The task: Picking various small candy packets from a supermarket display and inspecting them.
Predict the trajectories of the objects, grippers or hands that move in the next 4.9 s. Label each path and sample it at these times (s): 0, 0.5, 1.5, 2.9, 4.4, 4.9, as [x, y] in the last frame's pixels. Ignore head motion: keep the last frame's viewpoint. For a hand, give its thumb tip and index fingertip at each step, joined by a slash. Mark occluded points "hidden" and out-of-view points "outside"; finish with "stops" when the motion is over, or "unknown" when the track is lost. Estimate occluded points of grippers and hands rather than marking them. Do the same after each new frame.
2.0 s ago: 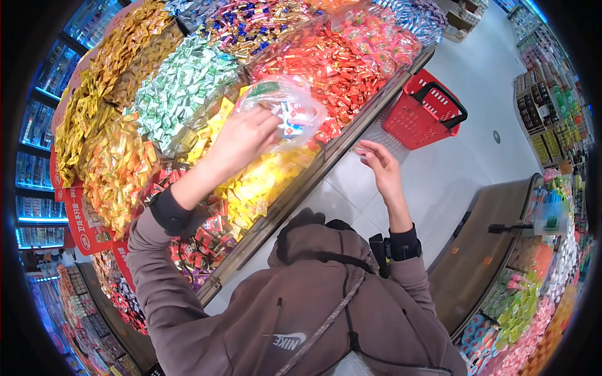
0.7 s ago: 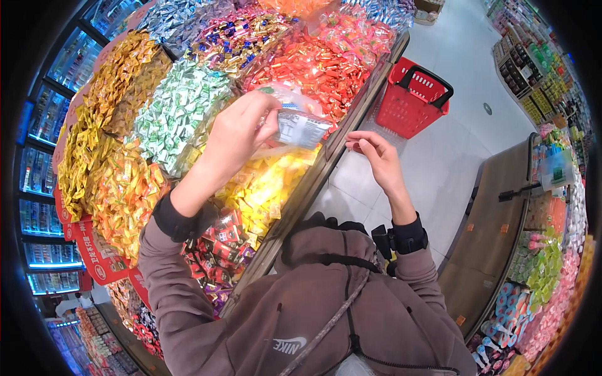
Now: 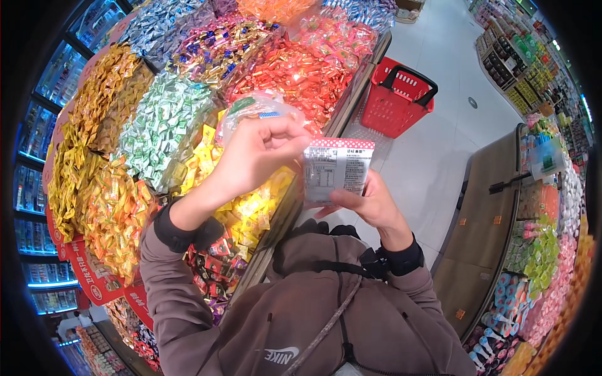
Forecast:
pink and white QQ candy packet: [337, 172] [339, 175] [342, 175] [329, 161] [334, 168] [340, 171]
left hand: [305, 139]/[311, 143] [304, 140]/[308, 150] [309, 141]/[314, 148] [294, 127]/[298, 134] [320, 150]/[321, 154] [324, 172]/[324, 169]
right hand: [332, 191]/[316, 163] [334, 191]/[319, 172] [338, 189]/[324, 172] [355, 168]/[341, 158] [352, 183]/[338, 182] [357, 182]/[343, 181]

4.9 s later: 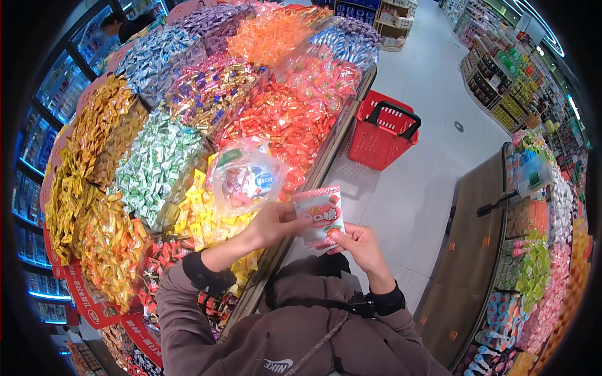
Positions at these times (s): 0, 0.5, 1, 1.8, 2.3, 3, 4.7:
pink and white QQ candy packet: [320, 217] [338, 200] [381, 152] [378, 92] [350, 81] [354, 66] [319, 53]
left hand: [305, 219]/[306, 215] [323, 196]/[324, 204] [367, 146]/[370, 156] [366, 80]/[370, 89] [339, 70]/[343, 78] [351, 65]/[347, 63] [328, 64]/[322, 61]
right hand: [335, 228]/[323, 226] [353, 209]/[344, 210] [397, 162]/[388, 165] [381, 103]/[377, 109] [356, 90]/[355, 96] [359, 66]/[353, 64] [328, 49]/[323, 49]

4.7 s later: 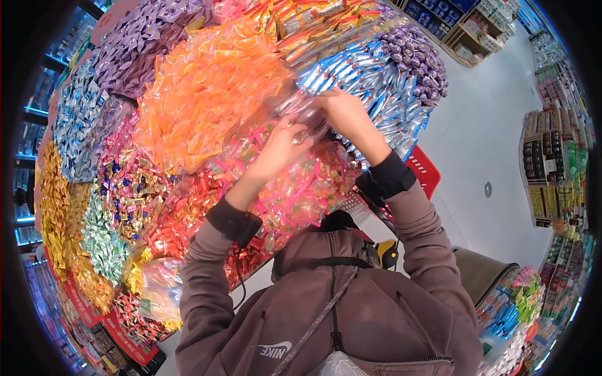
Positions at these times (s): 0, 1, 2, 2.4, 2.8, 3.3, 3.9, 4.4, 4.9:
pink and white QQ candy packet: [306, 113] [307, 116] [306, 111] [304, 105] [325, 129] [384, 127] [318, 131] [308, 136] [310, 125]
left hand: [312, 141]/[307, 126] [306, 140]/[296, 121] [305, 125]/[303, 118] [286, 93]/[286, 93] [304, 113]/[308, 113] [317, 145]/[316, 120] [302, 126]/[303, 105] [302, 126]/[302, 103] [306, 126]/[301, 114]
right hand: [324, 108]/[317, 104] [325, 109]/[322, 104] [331, 141]/[323, 123] [341, 134]/[334, 118] [353, 130]/[331, 130] [376, 130]/[380, 121] [335, 136]/[327, 124] [318, 135]/[316, 133] [321, 137]/[323, 138]

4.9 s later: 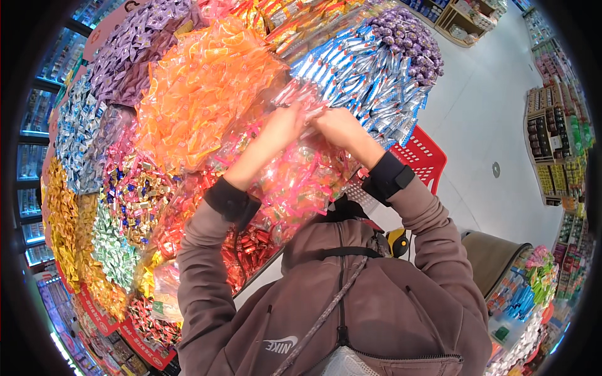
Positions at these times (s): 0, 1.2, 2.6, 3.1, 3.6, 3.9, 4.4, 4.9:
left hand: [304, 115]/[298, 105] [297, 108]/[301, 96] [298, 109]/[307, 96] [301, 121]/[301, 106] [377, 168]/[384, 161] [401, 205]/[410, 197] [371, 295]/[381, 290] [266, 333]/[261, 331]
right hand: [321, 125]/[323, 126] [320, 110]/[321, 102] [317, 106]/[312, 102] [346, 125]/[346, 116] [382, 195]/[377, 185] [393, 233]/[391, 221] [368, 298]/[365, 288] [326, 308]/[321, 300]

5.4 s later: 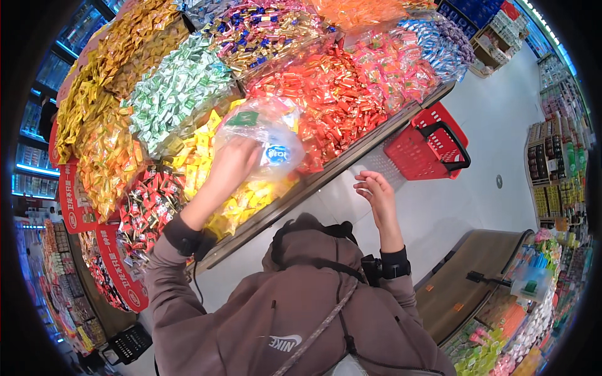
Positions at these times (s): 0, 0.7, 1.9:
blue QQ candy packet: [276, 154] [261, 166] [305, 178]
left hand: [262, 147]/[257, 146] [250, 155]/[245, 150] [275, 179]/[293, 173]
right hand: [370, 176]/[362, 171] [342, 174]/[334, 170] [334, 172]/[337, 167]

